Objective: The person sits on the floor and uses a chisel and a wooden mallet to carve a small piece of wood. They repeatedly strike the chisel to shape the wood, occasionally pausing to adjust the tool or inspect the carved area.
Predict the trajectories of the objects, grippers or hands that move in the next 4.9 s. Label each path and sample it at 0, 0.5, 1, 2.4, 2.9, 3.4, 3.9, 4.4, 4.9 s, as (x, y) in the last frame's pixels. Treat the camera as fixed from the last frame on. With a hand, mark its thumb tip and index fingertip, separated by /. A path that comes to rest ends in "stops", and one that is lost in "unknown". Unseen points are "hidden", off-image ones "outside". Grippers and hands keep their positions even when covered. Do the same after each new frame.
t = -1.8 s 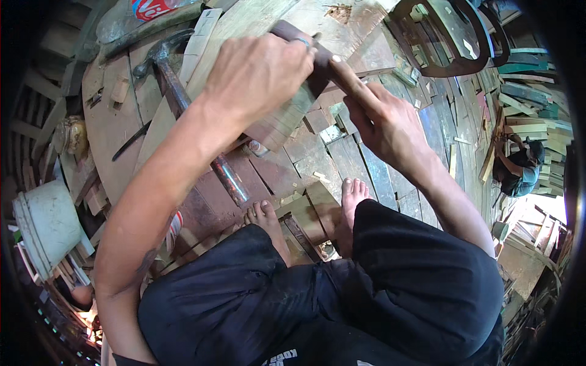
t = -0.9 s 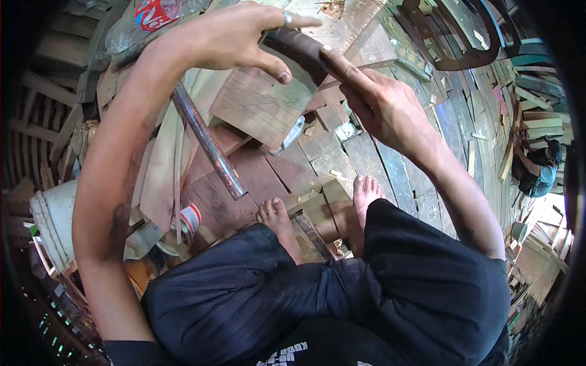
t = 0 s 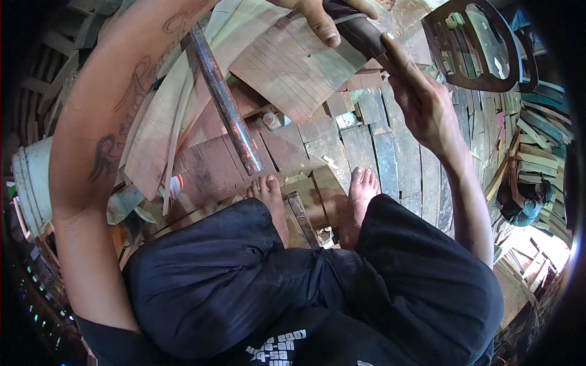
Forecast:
dark brown sanding block: (364, 37) (366, 32) (377, 38) (370, 47) (341, 29) (356, 35) (354, 38) (338, 20) (362, 34)
thin curved wooden strip: (349, 17) (338, 16) (342, 14) (346, 23) (331, 19) (335, 14) (334, 17) (330, 15) (341, 14)
left hand: (324, 46)/(359, 4) (324, 45)/outside (326, 46)/outside (329, 52)/(346, 8) (322, 49)/(345, 8) (324, 44)/(348, 5) (321, 43)/(342, 3) (322, 45)/(346, 5) (344, 49)/(351, 4)
right hand: (391, 80)/(384, 36) (399, 80)/(387, 33) (417, 91)/(409, 60) (400, 93)/(383, 48) (385, 79)/(368, 34) (393, 84)/(378, 40) (389, 89)/(374, 41) (381, 77)/(364, 29) (389, 81)/(376, 34)

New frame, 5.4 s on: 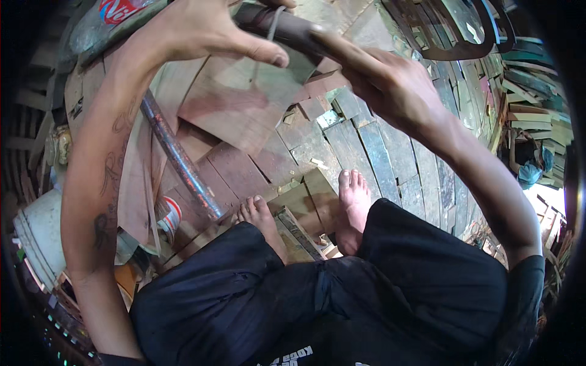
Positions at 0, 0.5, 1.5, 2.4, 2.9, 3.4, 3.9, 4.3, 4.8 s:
dark brown sanding block: (293, 31) (273, 24) (294, 41) (283, 37) (286, 34) (310, 40) (290, 29) (314, 43) (364, 60)
thin curved wooden strip: (274, 23) (262, 20) (271, 24) (271, 28) (274, 25) (282, 20) (275, 15) (279, 14) (295, 10)
left hand: (279, 64)/(278, 7) (266, 60)/(275, 8) (270, 63)/(277, 13) (265, 59)/(276, 14) (267, 58)/(280, 12) (281, 57)/(275, 8) (283, 53)/(272, 4) (285, 52)/(274, 2) (298, 50)/(288, 1)
right hand: (346, 72)/(309, 29) (336, 73)/(302, 29) (344, 88)/(316, 42) (337, 83)/(305, 35) (347, 82)/(316, 33) (352, 87)/(322, 41) (339, 75)/(308, 30) (347, 84)/(324, 37) (391, 105)/(383, 62)

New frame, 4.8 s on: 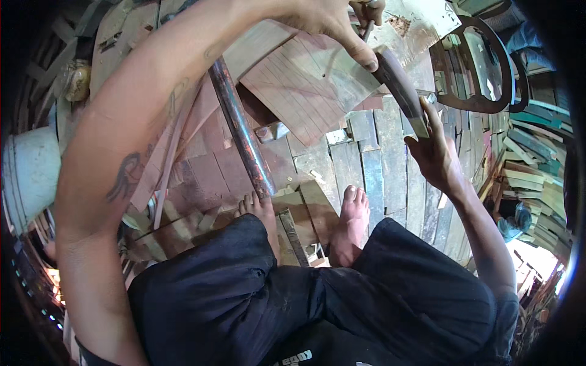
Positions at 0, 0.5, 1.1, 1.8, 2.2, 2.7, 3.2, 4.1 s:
dark brown sanding block: (401, 90) (397, 67) (376, 52) (372, 50) (359, 67) (355, 82) (348, 143) (391, 141)
thin curved wooden strip: (369, 30) (355, 33) (343, 27) (361, 39) (373, 43) (375, 50) (354, 37) (339, 35)
left hand: (365, 65)/(360, 19) (353, 70)/(355, 18) (340, 63)/(345, 14) (358, 70)/(372, 22) (354, 73)/(360, 34) (349, 64)/(347, 39) (333, 69)/(330, 53) (309, 19)/(342, 14)
right hand: (413, 134)/(418, 96) (432, 112)/(429, 75) (411, 94)/(399, 55) (405, 96)/(393, 54) (381, 114)/(371, 66) (388, 124)/(377, 76) (390, 173)/(379, 136) (415, 185)/(413, 144)

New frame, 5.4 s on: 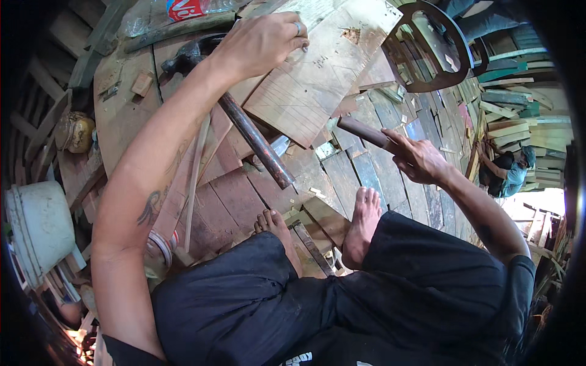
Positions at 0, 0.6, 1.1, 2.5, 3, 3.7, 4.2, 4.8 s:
dark brown sanding block: (368, 135) (361, 139) (358, 140) (367, 85) (366, 102) (364, 85) (367, 96) (363, 88)
thin curved wooden strip: (305, 47) (326, 63) (320, 75) (329, 71) (325, 71) (332, 70) (337, 69) (337, 70)
left hand: (301, 42)/(297, 36) (326, 70)/(321, 55) (302, 77)/(303, 40) (335, 85)/(325, 48) (333, 84)/(331, 50) (339, 86)/(325, 60) (343, 85)/(319, 61) (341, 85)/(322, 71)
right hand: (399, 163)/(385, 128) (394, 165)/(379, 133) (394, 161)/(376, 134) (378, 127)/(384, 86) (379, 148)/(383, 104) (376, 138)/(380, 93) (373, 141)/(382, 97) (371, 139)/(379, 96)

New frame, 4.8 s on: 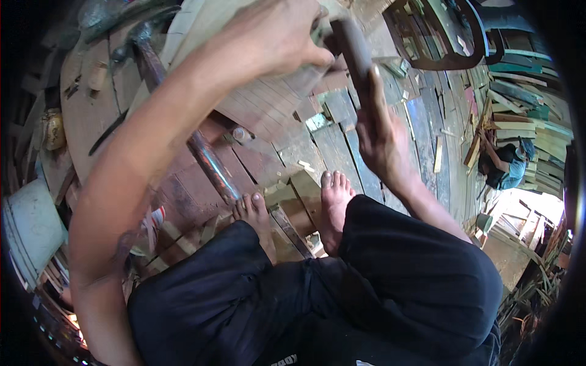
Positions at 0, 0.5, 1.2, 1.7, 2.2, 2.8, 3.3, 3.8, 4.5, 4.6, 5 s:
dark brown sanding block: (358, 62) (360, 74) (374, 40) (355, 80) (348, 65) (352, 69) (348, 63) (359, 71) (369, 72) (355, 73) (351, 55)
thin curved wooden strip: (324, 39) (323, 41) (335, 50) hidden hidden hidden (313, 35) (318, 38) hidden hidden hidden
left hand: (327, 58)/(304, 40) (335, 63)/(317, 30) (325, 57)/(295, 31) (325, 57)/(296, 26) (330, 57)/(298, 25) (322, 58)/(312, 21) (323, 60)/(294, 30) (321, 55)/(301, 25) (337, 52)/(304, 30) (330, 52)/(301, 29) (327, 57)/(294, 36)
right hand: (364, 124)/(378, 75) (364, 126)/(377, 79) (370, 98)/(390, 54) (348, 122)/(372, 84) (343, 118)/(366, 75) (348, 115)/(369, 71) (348, 126)/(370, 72) (345, 125)/(370, 72) (367, 126)/(388, 68) (362, 130)/(382, 72) (359, 121)/(373, 65)

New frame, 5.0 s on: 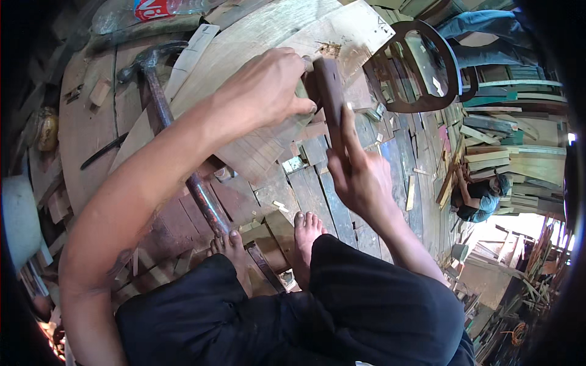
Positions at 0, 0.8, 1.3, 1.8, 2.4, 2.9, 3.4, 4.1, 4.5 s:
dark brown sanding block: (333, 104) (339, 115) (343, 112) (350, 129) (350, 94) (339, 117) (347, 128) (350, 118) (328, 98)
left hand: (312, 106)/(285, 84) (306, 104)/(279, 82) (310, 103)/(291, 76) (316, 104)/(292, 77) (303, 102)/(286, 76) (306, 102)/(294, 76) (313, 99)/(299, 73) (310, 100)/(296, 74) (303, 98)/(286, 74)
right hand: (335, 166)/(351, 114) (334, 168)/(351, 117) (340, 171)/(356, 120) (347, 181)/(364, 130) (349, 146)/(366, 98) (338, 173)/(353, 124) (344, 178)/(358, 128) (343, 173)/(360, 123) (334, 161)/(347, 107)

